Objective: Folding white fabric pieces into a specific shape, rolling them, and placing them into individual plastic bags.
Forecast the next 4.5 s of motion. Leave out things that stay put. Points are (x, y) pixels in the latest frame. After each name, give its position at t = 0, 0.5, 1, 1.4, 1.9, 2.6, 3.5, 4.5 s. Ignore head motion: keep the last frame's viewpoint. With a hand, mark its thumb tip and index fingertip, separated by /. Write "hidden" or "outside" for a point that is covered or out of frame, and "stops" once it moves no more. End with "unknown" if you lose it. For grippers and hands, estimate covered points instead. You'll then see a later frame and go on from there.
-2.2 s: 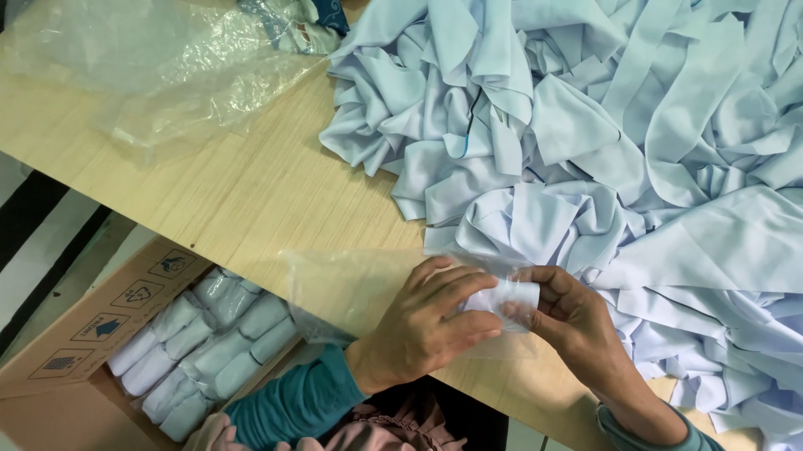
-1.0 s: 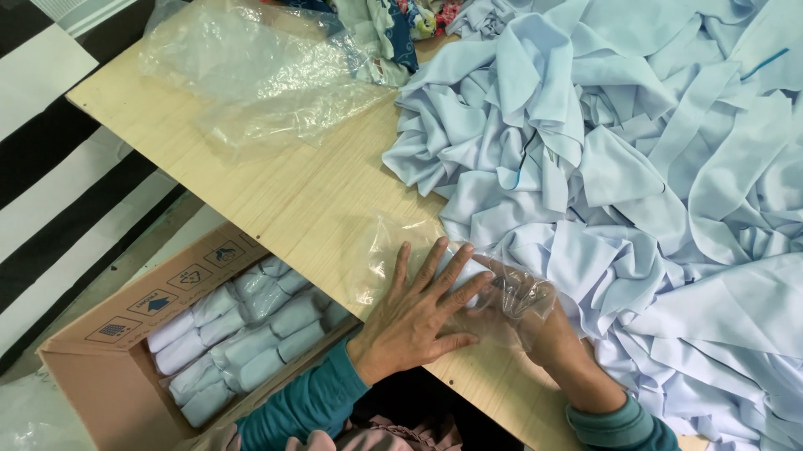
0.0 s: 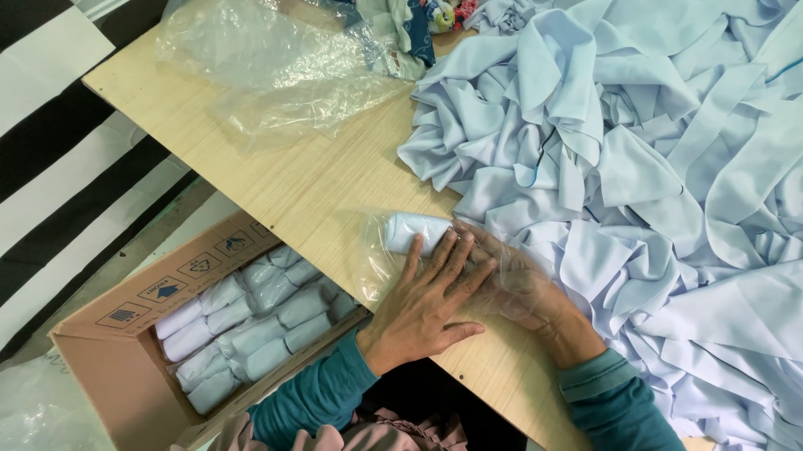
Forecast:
rolled white fabric: (420, 234) (396, 234) (375, 220) (349, 170) (347, 157) stops
small clear plastic bag: (442, 263) (427, 262) (412, 251) (382, 206) (365, 188) stops
wide angular white fabric piece: (740, 307) (740, 307) (740, 307) (740, 307) (740, 307) (742, 295) (648, 284) (631, 302)
left hand: (488, 332)/(495, 261) (441, 279)/(427, 234) (448, 287)/(434, 226) (419, 235)/(410, 198) (554, 254)/(591, 195) (704, 279)/(719, 265) (692, 316)/(699, 302) (736, 349)/outside
right hand: (479, 283)/(458, 228) (472, 292)/(440, 231) (479, 282)/(447, 218) (584, 323)/(566, 257) (794, 317)/(799, 283) (774, 317)/(774, 306) outside outside/(794, 272)

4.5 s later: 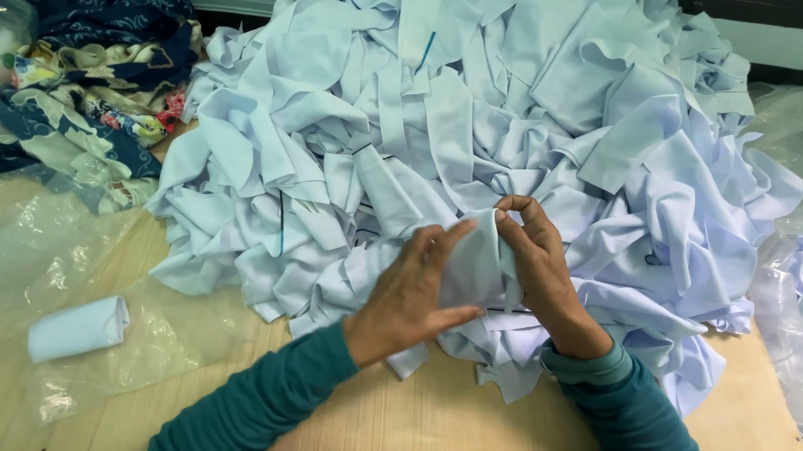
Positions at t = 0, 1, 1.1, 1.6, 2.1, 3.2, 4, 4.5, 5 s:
wide angular white fabric piece: (474, 266) (448, 299) (454, 320) (416, 418) (428, 412) (427, 408) (439, 382) (464, 379) (458, 381)
left hand: (477, 311)/(472, 218) (385, 277)/(413, 259) (385, 282)/(420, 271) (374, 394)/(406, 386) (353, 420)/(374, 368) (351, 372)/(347, 367) (328, 443)/(327, 403) outside/(360, 440) outside
right hand: (503, 220)/(497, 214) (507, 297)/(478, 257) (506, 309)/(476, 283) outside/(474, 415) (510, 390)/(494, 351) (532, 368)/(527, 362) (543, 385)/(545, 372) (562, 379)/(563, 364) (580, 398)/(581, 385)

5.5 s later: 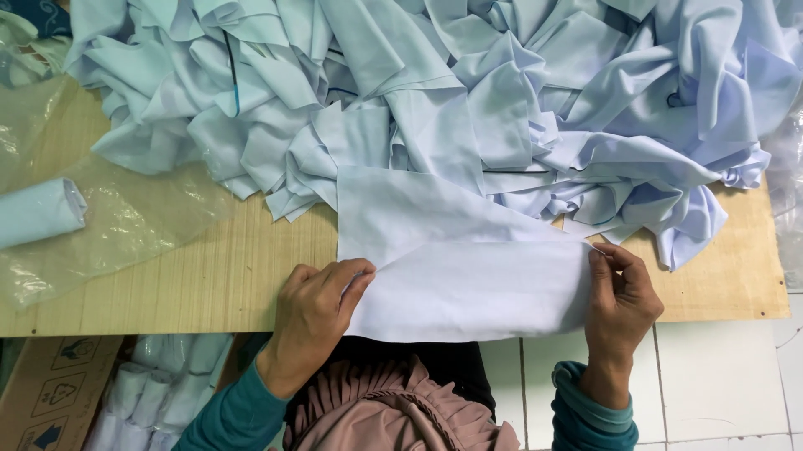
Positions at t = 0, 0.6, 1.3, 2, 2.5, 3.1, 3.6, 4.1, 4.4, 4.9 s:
wide angular white fabric piece: (458, 266) (453, 261) (457, 264) (454, 268) (449, 271) (462, 265) (487, 276) stops
left hand: (369, 280)/(367, 270) (332, 288)/(333, 277) (372, 318)/(396, 320) (378, 326)/(389, 322) (388, 343)/(390, 326) (441, 331)/(438, 304) (581, 240)/(578, 221) (606, 190)/(641, 145) (610, 145)/(619, 122) (632, 53)/(625, 58)
right hand: (597, 254)/(600, 248) (583, 246)/(589, 242) (494, 335)/(509, 316) (527, 318)/(519, 311) (597, 313)/(580, 292) (643, 185)/(643, 178) (663, 121)/(662, 111) (675, 211)/(700, 173) (690, 220)/(694, 205) (739, 209)/(736, 199)

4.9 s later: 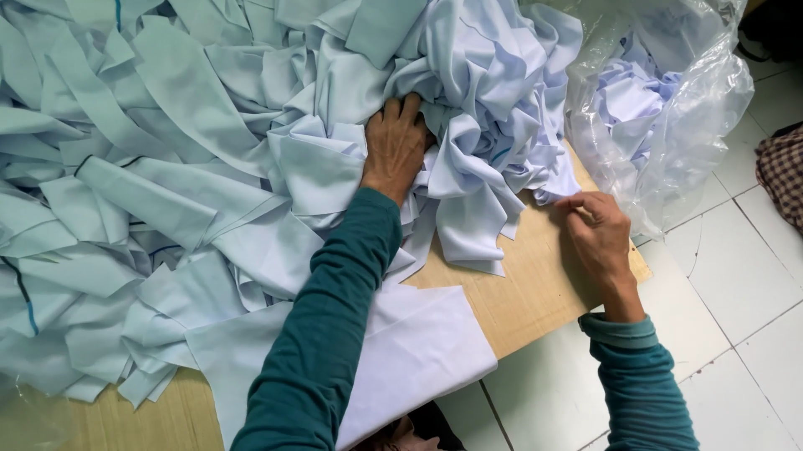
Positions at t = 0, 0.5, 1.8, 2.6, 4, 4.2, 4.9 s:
curved white fabric piece: (555, 182) (546, 260) (443, 323) (328, 356) (313, 354) (315, 356) (302, 365)
left hand: (420, 123)/(415, 130) (392, 188)/(411, 160) (426, 328)/(443, 281) (210, 406)/(234, 365) outside/(143, 403) outside/(157, 406) (175, 438)/(139, 398)
right hand: (568, 211)/(560, 205) (543, 323)/(535, 321) (451, 337)/(457, 289) (428, 360)/(398, 315) (433, 303)/(426, 260) (438, 300)/(427, 258) (407, 369)/(390, 351)

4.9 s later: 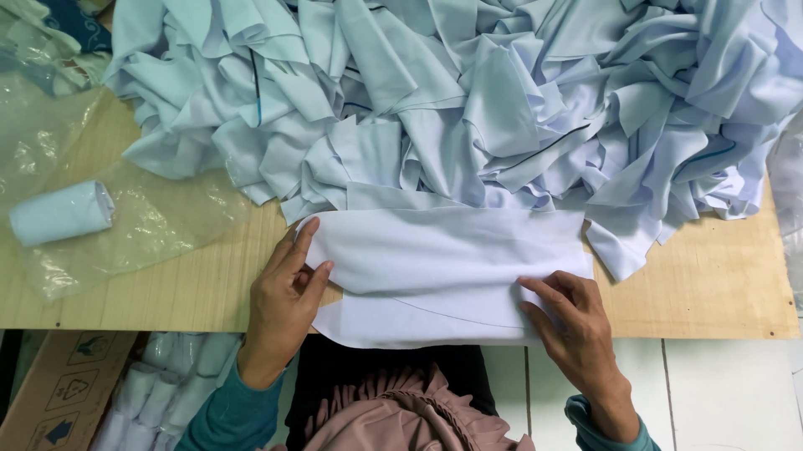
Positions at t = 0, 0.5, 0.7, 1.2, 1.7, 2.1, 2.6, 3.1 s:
wide angular white fabric piece: (433, 328) (433, 328) (433, 328) (449, 333) (458, 352) (469, 310) (466, 282) (463, 277)
curved white fabric piece: (445, 257) (445, 263) (443, 266) (447, 265) (450, 273) (453, 261) (463, 237) (453, 244)
left hand: (328, 267)/(315, 221) (313, 258)/(306, 209) (324, 271)/(315, 230) (367, 320)/(398, 315) (370, 327)/(396, 330) (368, 302)/(380, 287) (371, 247)/(379, 227) (421, 239)/(430, 227)
right hand: (529, 304)/(524, 281) (526, 309)/(521, 285) (543, 318)/(541, 295) (527, 329)/(523, 322) (568, 356)/(546, 336) (575, 317)/(570, 312) (575, 274)/(575, 260) (510, 251)/(503, 220)

